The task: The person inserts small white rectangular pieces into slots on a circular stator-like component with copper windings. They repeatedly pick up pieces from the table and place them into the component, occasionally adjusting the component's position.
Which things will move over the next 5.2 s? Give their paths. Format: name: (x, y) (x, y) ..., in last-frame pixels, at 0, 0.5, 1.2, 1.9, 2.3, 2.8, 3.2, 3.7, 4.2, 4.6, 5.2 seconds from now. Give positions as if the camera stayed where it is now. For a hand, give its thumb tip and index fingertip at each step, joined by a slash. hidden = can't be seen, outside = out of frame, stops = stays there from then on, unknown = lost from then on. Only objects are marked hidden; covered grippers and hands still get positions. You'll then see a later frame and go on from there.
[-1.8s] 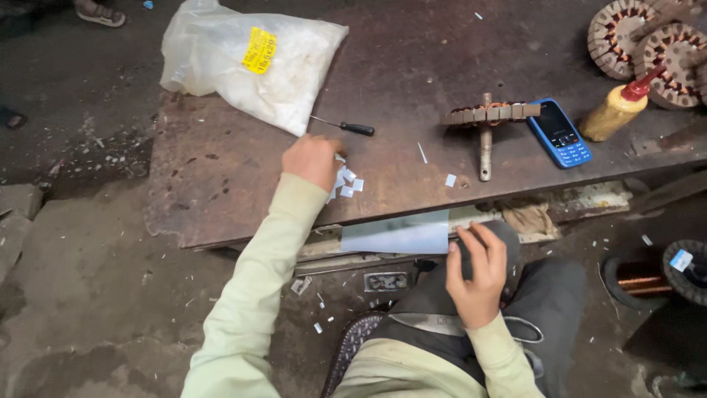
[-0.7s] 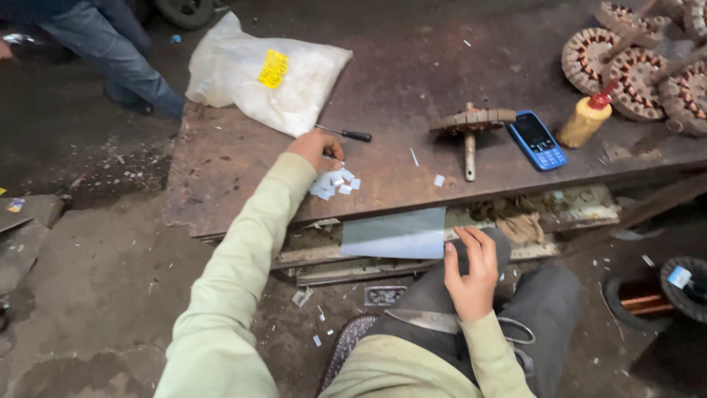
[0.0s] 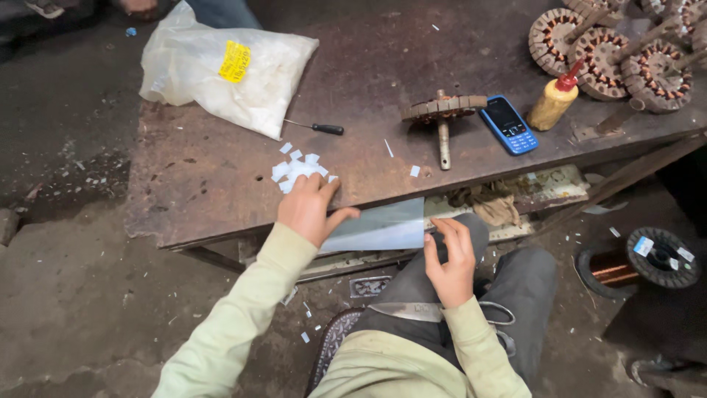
small white insulation piece: hidden (377, 247) (399, 262) (399, 267) (398, 268) (399, 269) (403, 269) (402, 265) (403, 259) (408, 256) (404, 265)
left hand: (353, 214)/(334, 186) (369, 244)/(368, 235) (393, 269)/(396, 255) (390, 270)/(391, 266) (392, 270)/(392, 268) (392, 269)/(393, 268) (396, 268)/(396, 267) (398, 262)/(395, 263) (398, 263)/(401, 250) (400, 262)/(401, 251) (397, 265)/(399, 261)
right hand: (429, 236)/(435, 220) (389, 256)/(382, 249) (407, 266)/(404, 259) (403, 271)/(401, 267) (400, 272)/(399, 268) (403, 271)/(400, 267) (406, 271)/(403, 268) (404, 267)/(402, 261) (405, 260)/(406, 257) (408, 259)/(407, 256) (405, 266)/(405, 263)

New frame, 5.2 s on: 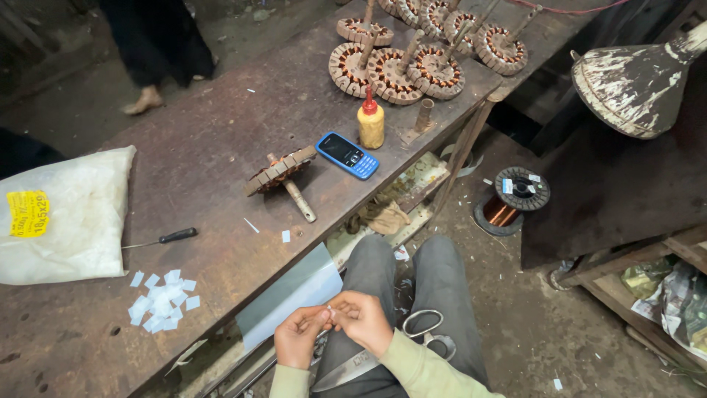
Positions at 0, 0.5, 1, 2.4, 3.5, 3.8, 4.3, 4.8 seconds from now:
copper-wound stator with shaft: (281, 170) (281, 170) (281, 170) (296, 187) (299, 182) (298, 188) (303, 200) (302, 204)
small white insulation piece: (330, 312) (329, 313) (328, 246) (303, 189) (298, 186) (295, 189) hidden hidden
left hand: (325, 314)/(325, 308) (326, 310)/(325, 310) (310, 249)/(310, 248) (293, 195)/(279, 172) (298, 198)/(281, 167) (301, 197)/(278, 170) (297, 207)/(274, 179) (296, 211)/(271, 181)
right hand: (329, 314)/(328, 311) (331, 314)/(324, 308) (335, 249)/(332, 239) (317, 197)/(310, 190) (316, 194)/(301, 177) (296, 204)/(293, 155) (300, 207)/(299, 172) (295, 218)/(299, 176)

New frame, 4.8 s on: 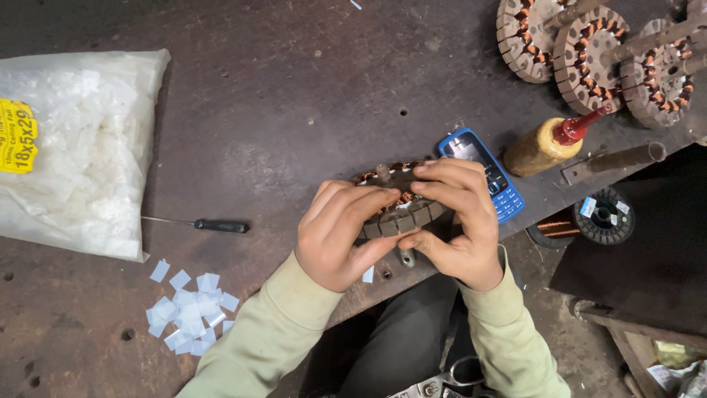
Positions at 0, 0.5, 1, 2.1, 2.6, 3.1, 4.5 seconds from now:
copper-wound stator with shaft: (398, 208) (398, 207) (397, 204) (397, 181) (400, 166) (388, 146) (404, 154)
left hand: (402, 237)/(387, 192) (405, 234)/(389, 192) (409, 232)/(400, 195) (393, 214)/(395, 181) (397, 202)/(396, 166) (209, 254)/(187, 223) (391, 137)/(393, 119)
right hand: (397, 245)/(420, 186) (400, 239)/(425, 185) (406, 229)/(422, 183) (415, 199)/(427, 153) (412, 184)/(427, 142) (410, 165)/(425, 126) (416, 174)/(438, 137)

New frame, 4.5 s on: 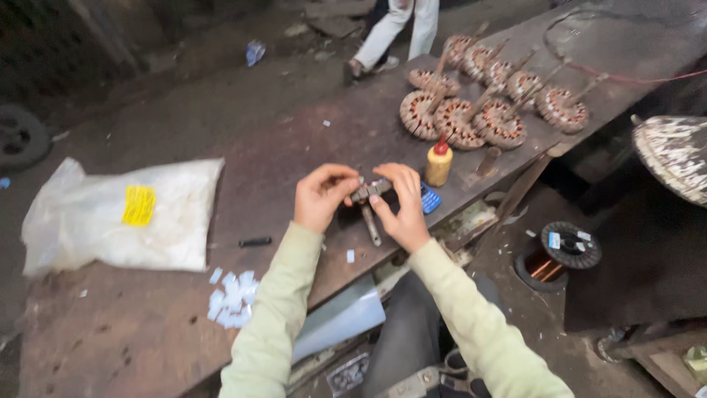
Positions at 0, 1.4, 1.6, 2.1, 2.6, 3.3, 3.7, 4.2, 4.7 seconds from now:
copper-wound stator with shaft: (367, 192) (348, 197) stops
small white insulation piece: (360, 180) (355, 171) (355, 173) (359, 169) (363, 166) (359, 168) (361, 163) (352, 169) (342, 175)
left hand: (355, 182)/(355, 173) (347, 174)/(356, 166) (347, 175)/(355, 168) (357, 176)/(358, 168) (360, 173)/(362, 166) (354, 174)/(357, 170) (357, 168)/(359, 162) (355, 168)/(359, 164) (338, 178)/(341, 176)
right hand: (372, 196)/(377, 171) (364, 170)/(358, 163) (361, 170)/(357, 166) (355, 170)/(356, 167) (360, 170)/(363, 166) (358, 171)/(361, 168) (358, 167)/(360, 164) (355, 170)/(355, 170) (344, 179)/(343, 178)

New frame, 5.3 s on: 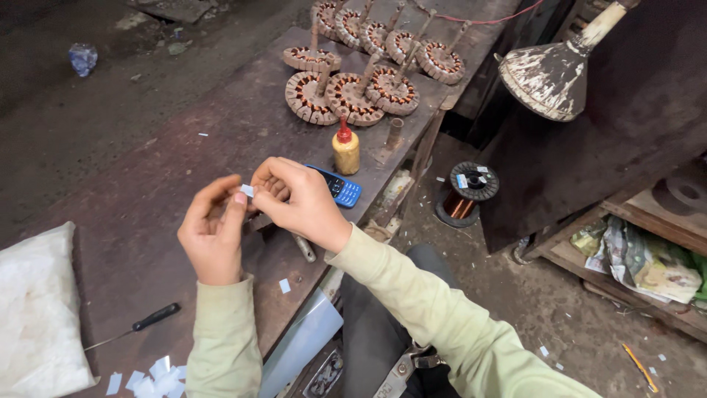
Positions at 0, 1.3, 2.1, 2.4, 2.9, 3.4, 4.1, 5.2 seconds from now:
small white insulation piece: (247, 190) (252, 183) (251, 186) (249, 187) (248, 188) (254, 188) (211, 170) (217, 160)
left hand: (240, 198)/(231, 179) (246, 193)/(243, 180) (247, 194)/(245, 186) (247, 194)/(244, 188) (245, 194)/(245, 189) (253, 197)/(251, 190) (214, 180)/(216, 172) (217, 163)/(221, 158)
right hand: (254, 192)/(258, 188) (254, 189)/(253, 181) (255, 187)/(251, 183) (253, 189)/(251, 184) (255, 189)/(251, 185) (261, 188)/(258, 184) (211, 172)/(211, 171) (215, 167)/(220, 162)

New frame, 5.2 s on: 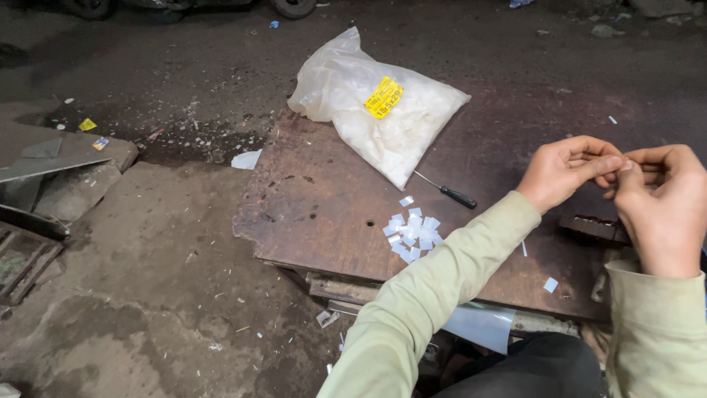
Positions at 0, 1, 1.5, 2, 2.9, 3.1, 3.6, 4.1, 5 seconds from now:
copper-wound stator with shaft: (597, 229) (597, 229) (597, 229) (597, 229) (597, 229) (597, 229) (597, 229) (628, 255) (621, 254)
small white insulation piece: (624, 159) (626, 165) (628, 168) (623, 162) (615, 167) (607, 157) (703, 169) outside (654, 278)
left hand: (617, 160)/(618, 159) (600, 153)/(604, 148) (613, 171)/(617, 166) (608, 167)/(613, 156) (603, 171)/(607, 162) (589, 162)/(594, 154) (614, 275)/(657, 204) (629, 272)/(651, 246) (621, 270)/(637, 248)
right hand: (625, 164)/(632, 164) (618, 162)/(618, 158) (635, 170)/(632, 172) (634, 164)/(630, 164) (621, 168)/(619, 170) (621, 163)/(617, 163) outside outside (653, 293)/(665, 290)

